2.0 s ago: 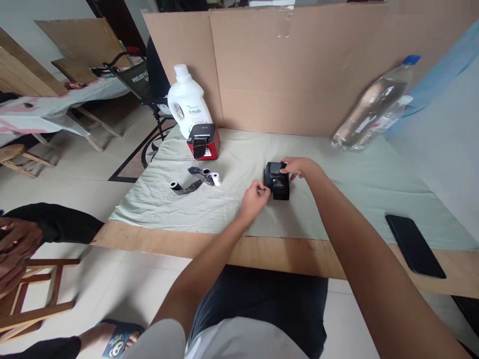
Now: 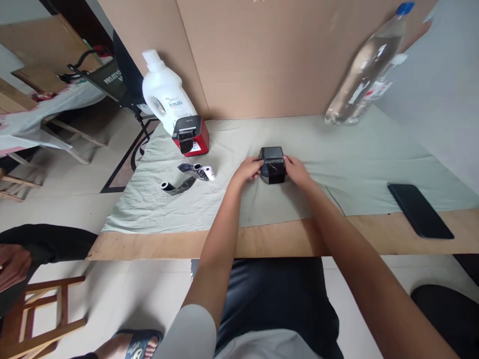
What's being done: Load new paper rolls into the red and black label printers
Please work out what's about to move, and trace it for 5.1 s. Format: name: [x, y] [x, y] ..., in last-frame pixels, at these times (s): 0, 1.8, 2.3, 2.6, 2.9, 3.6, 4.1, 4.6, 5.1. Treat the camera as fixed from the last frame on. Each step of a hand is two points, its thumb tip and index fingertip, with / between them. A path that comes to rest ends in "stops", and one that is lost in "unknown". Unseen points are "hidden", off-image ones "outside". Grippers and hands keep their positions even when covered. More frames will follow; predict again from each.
black label printer: [272, 165] [358, 136] stops
red label printer with black lid: [191, 136] [191, 136] [192, 134] [213, 125] [260, 147] [275, 159] stops
left hand: [264, 162]/[265, 161] [223, 135]/[223, 129] [181, 135]/[180, 139] [197, 130]/[202, 132] [241, 154]/[248, 148] [256, 173]/[261, 162] [254, 176]/[260, 162] [252, 162]/[260, 166] [255, 164]/[259, 170]
right hand: [282, 155]/[277, 161] [314, 145]/[318, 128] unknown

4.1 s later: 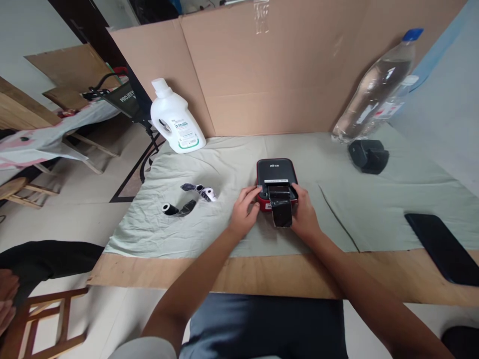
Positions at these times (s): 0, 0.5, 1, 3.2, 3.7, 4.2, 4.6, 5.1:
red label printer with black lid: [277, 184] [277, 183] [277, 183] hidden [261, 184] [273, 187] [278, 183] [278, 180]
paper roll with black strip: [171, 209] [171, 209] [171, 209] [171, 209] [172, 211] [248, 182] [273, 184] [277, 186]
paper roll with black strip: hidden hidden [277, 185] [189, 165] [200, 170] stops
left hand: [255, 202]/[261, 188] [253, 189]/[261, 192] [256, 190]/[261, 194] unknown
right hand: [281, 208]/[292, 183] [284, 206]/[287, 186] [284, 208]/[288, 186] [178, 175]/[179, 165] [170, 214]/[170, 210] [251, 181]/[257, 176] [277, 177]/[270, 177] [281, 171]/[271, 172]

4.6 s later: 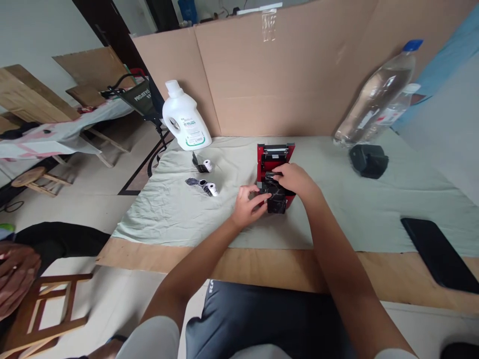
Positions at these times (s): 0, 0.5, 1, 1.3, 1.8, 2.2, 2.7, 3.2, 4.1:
left hand: [266, 201]/[270, 194] [271, 203]/[280, 200] [271, 204]/[280, 201] [271, 205]/[280, 201] [273, 198]/[266, 179] [270, 197]/[263, 176] [261, 192]/[262, 181] [209, 167]/[213, 159] [205, 164]/[205, 158]
right hand: [276, 176]/[270, 176] [281, 170]/[272, 170] [293, 151]/[289, 151] [292, 176]/[292, 162] [290, 178]/[289, 162] [294, 174]/[289, 165] stops

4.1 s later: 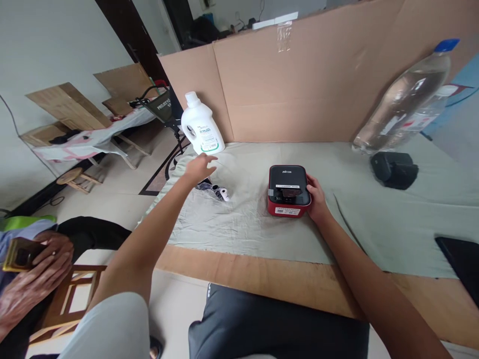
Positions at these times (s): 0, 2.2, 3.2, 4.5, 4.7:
black label printer: [394, 170] [390, 168] [282, 185] [286, 188] [286, 189]
red label printer with black lid: [288, 190] [211, 159] stops
left hand: [217, 170]/[218, 164] [212, 221]/[210, 206] [212, 222]/[208, 208] [275, 188]/[272, 189] [275, 188]/[272, 191]
right hand: [304, 185]/[301, 175] [378, 168]/[420, 155] [274, 188]/[295, 172] [298, 186]/[292, 180] [298, 185]/[292, 180]

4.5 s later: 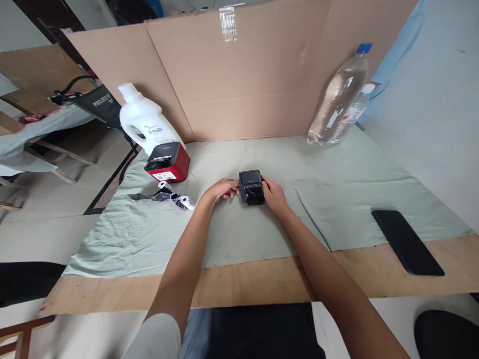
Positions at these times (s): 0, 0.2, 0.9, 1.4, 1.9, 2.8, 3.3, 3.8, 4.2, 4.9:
paper roll with black strip: hidden hidden hidden hidden [252, 180] [252, 181] [216, 212] [101, 231] [127, 226] [138, 224]
left hand: [241, 187]/[239, 189] [242, 187]/[240, 190] [241, 189]/[244, 187] [238, 186]/[249, 180] [242, 171]/[241, 163] [250, 179]/[255, 176] [214, 202]/[216, 187] [100, 228]/[99, 231] [142, 223]/[132, 224] [167, 184]/[165, 178]

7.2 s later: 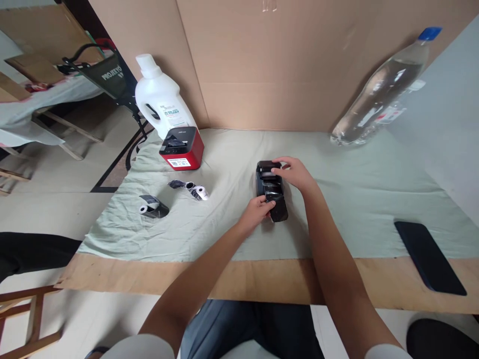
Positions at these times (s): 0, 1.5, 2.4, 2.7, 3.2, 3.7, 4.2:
black label printer: [269, 182] [316, 181] [368, 164] stops
red label printer with black lid: [182, 149] [182, 149] [182, 149] [182, 149] [180, 146] [244, 142] [273, 178]
left hand: [281, 200]/[274, 205] [304, 196]/[304, 170] [360, 175]/[355, 153] [274, 158]/[272, 134] [163, 147]/[170, 147] [228, 171]/[227, 138] [263, 202]/[252, 172]
right hand: [272, 169]/[271, 163] [333, 172]/[320, 168] unknown

